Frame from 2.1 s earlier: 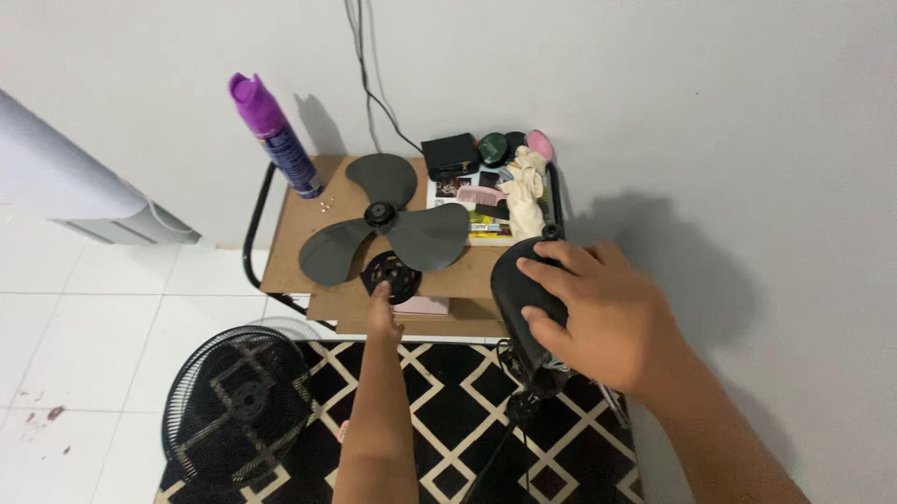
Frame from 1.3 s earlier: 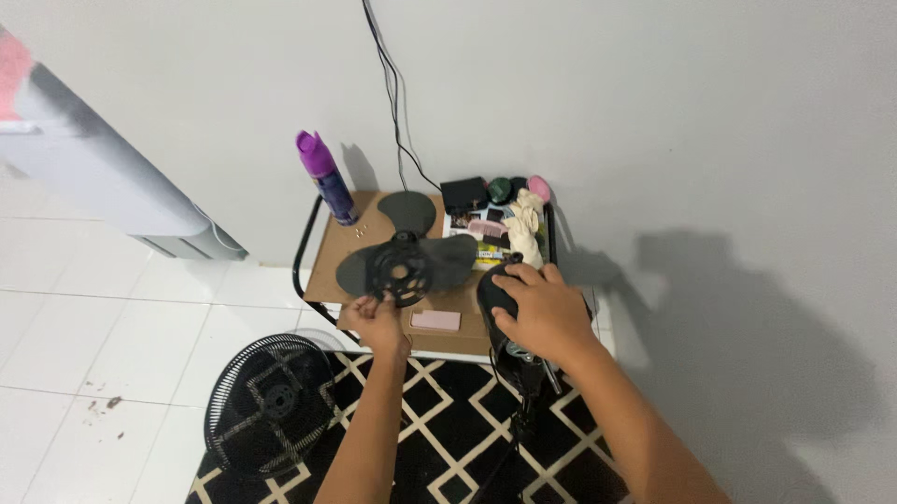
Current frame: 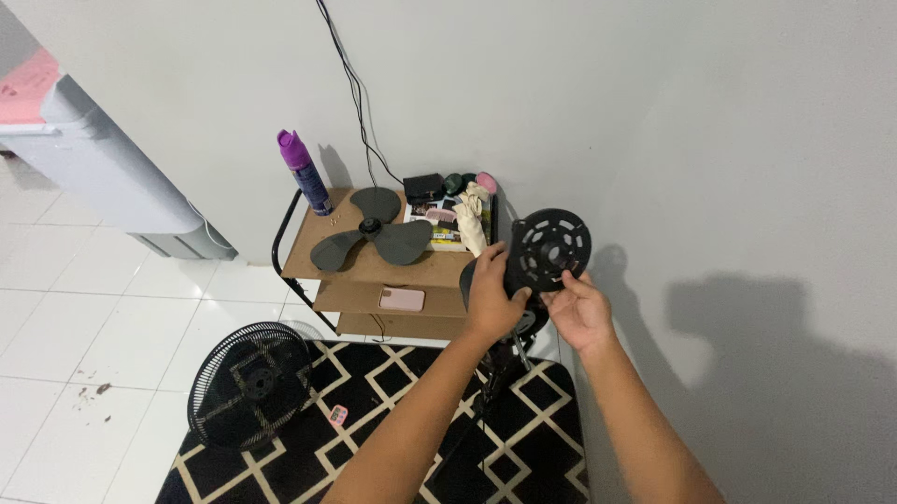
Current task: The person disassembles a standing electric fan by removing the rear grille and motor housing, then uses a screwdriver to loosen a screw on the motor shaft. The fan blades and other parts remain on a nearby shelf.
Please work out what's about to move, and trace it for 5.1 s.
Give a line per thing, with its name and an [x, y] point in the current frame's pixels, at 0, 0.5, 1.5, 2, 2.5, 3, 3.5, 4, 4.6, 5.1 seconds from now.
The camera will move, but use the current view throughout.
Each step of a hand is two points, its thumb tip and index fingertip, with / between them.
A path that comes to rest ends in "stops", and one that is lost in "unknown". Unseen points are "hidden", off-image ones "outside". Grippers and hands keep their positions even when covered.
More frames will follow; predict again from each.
round black slotted motor cover: [551, 251] [561, 308] [548, 315] [570, 326] [615, 366] [584, 378] [557, 366] [547, 341] [541, 338] [525, 324]
black standing fan body with motor: [502, 297] [522, 291] [518, 289] [525, 297] [534, 297] [539, 291] [540, 295] [541, 302] [530, 305] [509, 296]
left hand: [528, 292]/[511, 251] [545, 296]/[511, 241] [537, 295]/[503, 251] [545, 301]/[507, 253] [551, 299]/[514, 254] [556, 297]/[520, 253] [560, 300]/[520, 254] [559, 307]/[521, 257] [525, 350]/[513, 268] [507, 336]/[498, 261]
right hand: [565, 269]/[560, 256] [586, 314]/[583, 282] [557, 304]/[564, 291] [576, 335]/[579, 318] [638, 376]/[628, 371] [589, 392]/[593, 385] [549, 379]/[562, 371] [537, 354]/[557, 343] [526, 346]/[543, 334] [545, 322]/[551, 299]

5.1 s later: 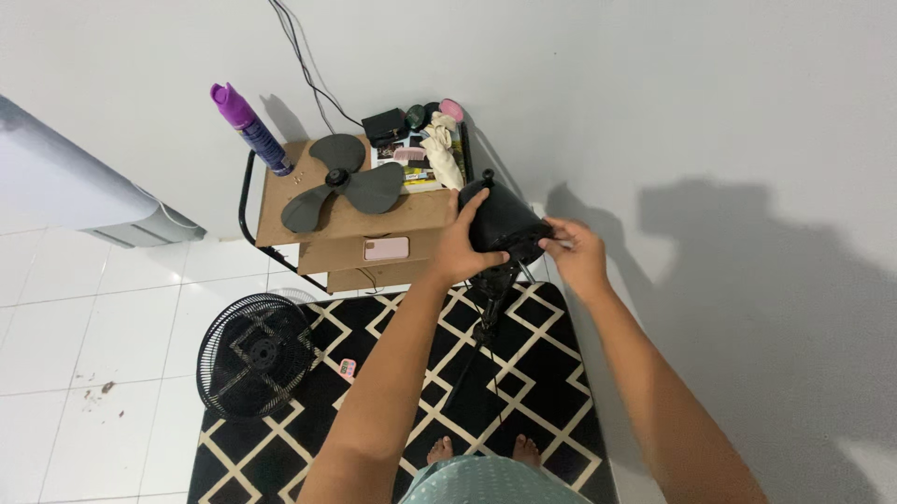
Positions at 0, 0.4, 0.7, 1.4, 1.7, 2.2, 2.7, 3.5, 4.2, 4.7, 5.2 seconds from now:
round black slotted motor cover: [521, 246] [511, 248] [501, 248] [503, 250] [525, 269] [509, 248] [496, 242] [490, 247] [501, 250] [523, 256] [521, 250]
black standing fan body with motor: [502, 221] [496, 219] [491, 217] [492, 214] [494, 213] [495, 213] [489, 209] [484, 209] [495, 211] [509, 212] [513, 209]
left hand: [506, 260]/[485, 188] [500, 257]/[480, 188] [486, 222]/[473, 192] [489, 212]/[474, 186] [490, 212]/[477, 187] [487, 210]/[475, 186] [486, 208]/[473, 185] [482, 208]/[468, 185] [496, 211]/[481, 186] [510, 212]/[494, 186] [518, 212]/[502, 186]
right hand: [540, 241]/[543, 218] [535, 234]/[534, 214] [528, 237]/[531, 216] [473, 271]/[546, 222] [485, 289]/[566, 245] [475, 267]/[554, 221] [466, 258]/[536, 210] [463, 265]/[522, 210] [472, 269]/[539, 214] [499, 286]/[547, 223] [496, 276]/[542, 213]

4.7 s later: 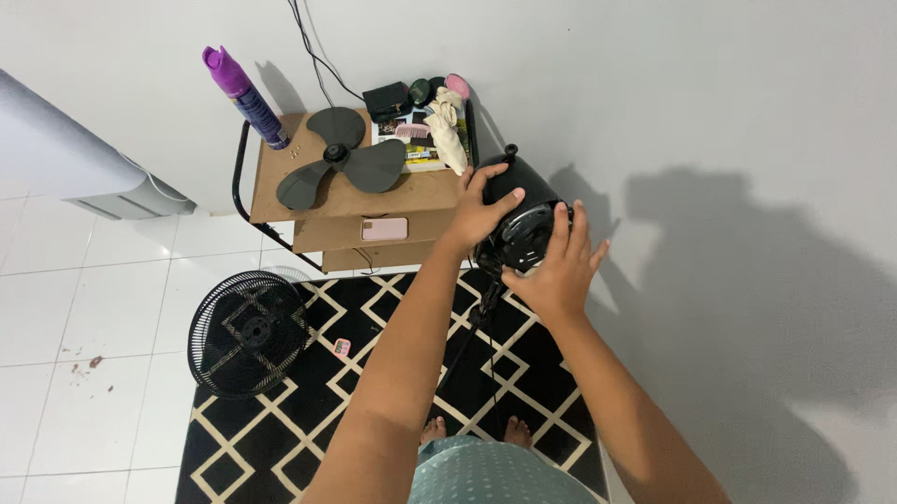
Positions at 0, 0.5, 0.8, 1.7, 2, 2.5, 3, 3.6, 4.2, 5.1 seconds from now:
round black slotted motor cover: [533, 239] [531, 233] [531, 232] [547, 233] [542, 234] [540, 231] [542, 229] [549, 226] [538, 227] [497, 233]
black standing fan body with motor: [519, 193] [523, 189] [523, 188] [532, 192] [529, 190] [531, 190] [532, 191] [533, 192] [529, 192] [485, 198]
left hand: [520, 193]/[503, 166] [529, 193]/[512, 165] [528, 194]/[511, 166] [534, 196]/[516, 169] [535, 194]/[518, 166] [539, 196]/[521, 167] [539, 207]/[522, 165] [529, 238]/[521, 161] [528, 238]/[518, 163] [484, 237]/[467, 169]
right hand: [506, 270]/[560, 205] [503, 259]/[555, 194] [500, 259]/[564, 197] [505, 249]/[596, 205] [497, 255]/[587, 207] [498, 254]/[585, 196] [501, 253]/[589, 196] [533, 247]/[559, 182] [528, 229]/[553, 187] [521, 227]/[521, 193]

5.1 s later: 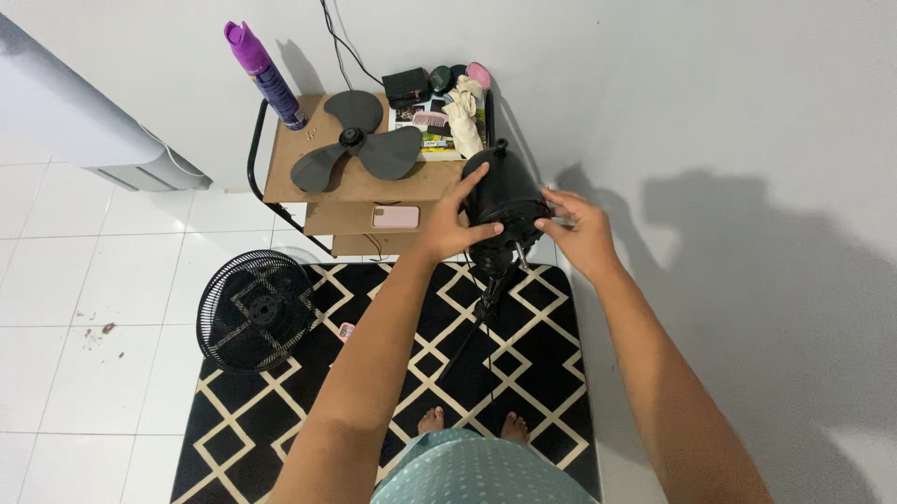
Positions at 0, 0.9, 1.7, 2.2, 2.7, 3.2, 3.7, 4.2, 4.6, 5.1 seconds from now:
round black slotted motor cover: [513, 230] [508, 237] [505, 244] [500, 247] [500, 240] [499, 235] [521, 252] [523, 247] stops
black standing fan body with motor: [503, 193] [498, 197] [497, 203] [490, 205] [488, 199] [486, 197] [510, 211] [513, 206] [505, 203] [507, 201]
left hand: [500, 232]/[487, 162] [491, 195]/[476, 174] [505, 214]/[492, 170] [501, 215]/[488, 178] [496, 239]/[484, 175] [492, 236]/[482, 175] [501, 268]/[504, 191] [496, 257]/[487, 200] [490, 247]/[480, 233] [491, 247]/[477, 243]
right hand: [538, 224]/[540, 190] [533, 231]/[539, 218] [532, 226]/[536, 212] [530, 222]/[528, 213] [526, 226]/[530, 208] [515, 233]/[525, 207] [526, 246]/[519, 151] [527, 240]/[524, 160] stops

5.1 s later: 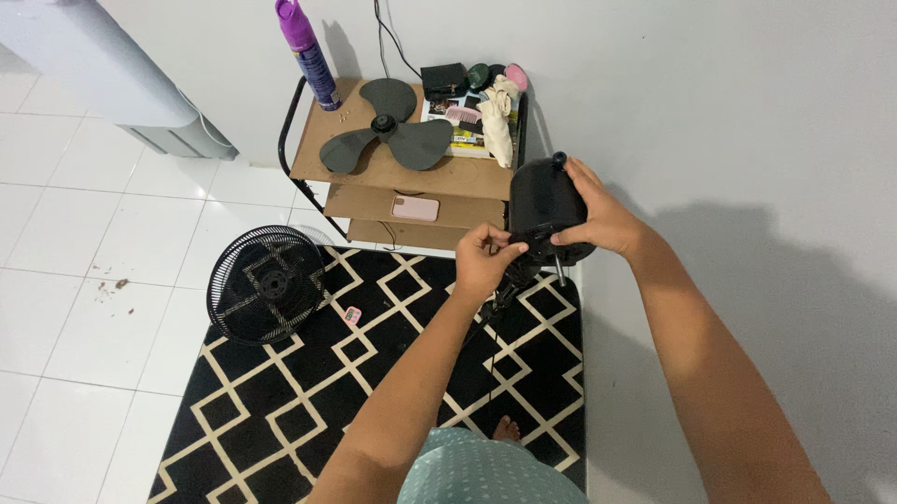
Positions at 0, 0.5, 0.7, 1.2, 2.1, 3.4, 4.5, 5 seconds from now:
round black slotted motor cover: [554, 248] [538, 232] [538, 232] [540, 236] [536, 230] [504, 215] [487, 210] [480, 204]
black standing fan body with motor: [547, 204] [533, 193] [533, 192] [533, 196] [531, 192] [504, 176] [489, 167] [483, 163]
left hand: [524, 248]/[510, 242] [514, 263]/[508, 254] [513, 258]/[508, 251] [519, 266]/[480, 181] [520, 263]/[508, 163] [499, 250]/[472, 151] [499, 166]/[452, 143] [485, 164]/[445, 144]
right hand: [555, 244]/[568, 160] [541, 227]/[552, 150] [542, 226]/[550, 148] [544, 228]/[549, 149] [554, 250]/[548, 245] [528, 242]/[539, 231] [511, 244]/[515, 226] [503, 232]/[507, 224]

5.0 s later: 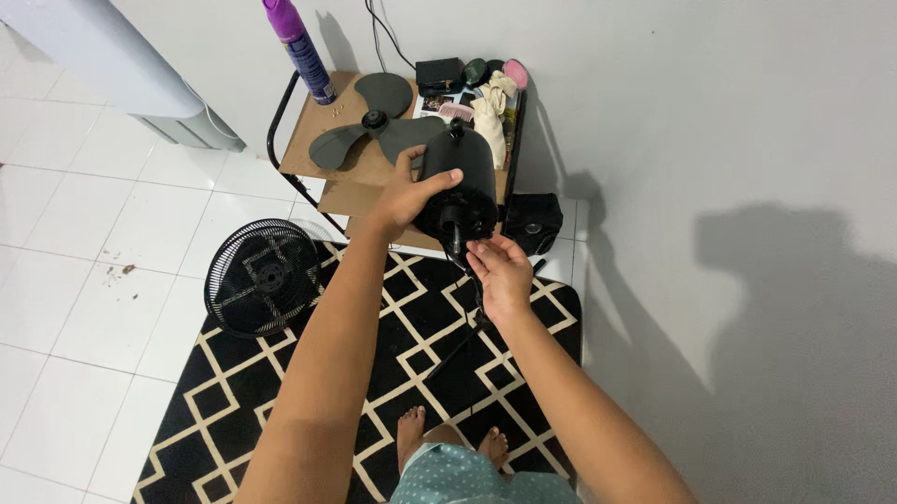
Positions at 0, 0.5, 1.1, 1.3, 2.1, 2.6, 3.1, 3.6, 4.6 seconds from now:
round black slotted motor cover: [455, 216] [459, 219] [470, 219] [486, 225] [539, 263] [583, 298] [561, 298] [529, 270] [491, 205]
black standing fan body with motor: [458, 172] [459, 175] [468, 176] [483, 182] [536, 219] [580, 253] [563, 255] [527, 227] [491, 194]
left hand: [455, 175]/[422, 150] [455, 178]/[422, 153] [467, 214]/[434, 153] [476, 226]/[446, 160] [508, 281]/[504, 193] [550, 314]/[548, 227] [534, 313]/[533, 227] [501, 278]/[486, 229] [473, 236]/[448, 194]
right hand: [480, 245]/[486, 237] [477, 236]/[481, 220] [488, 240]/[497, 226] [490, 252]/[522, 179] [545, 277]/[579, 216] [589, 304]/[628, 252] [570, 307]/[605, 251] [544, 291]/[573, 230] [515, 263]/[523, 226]

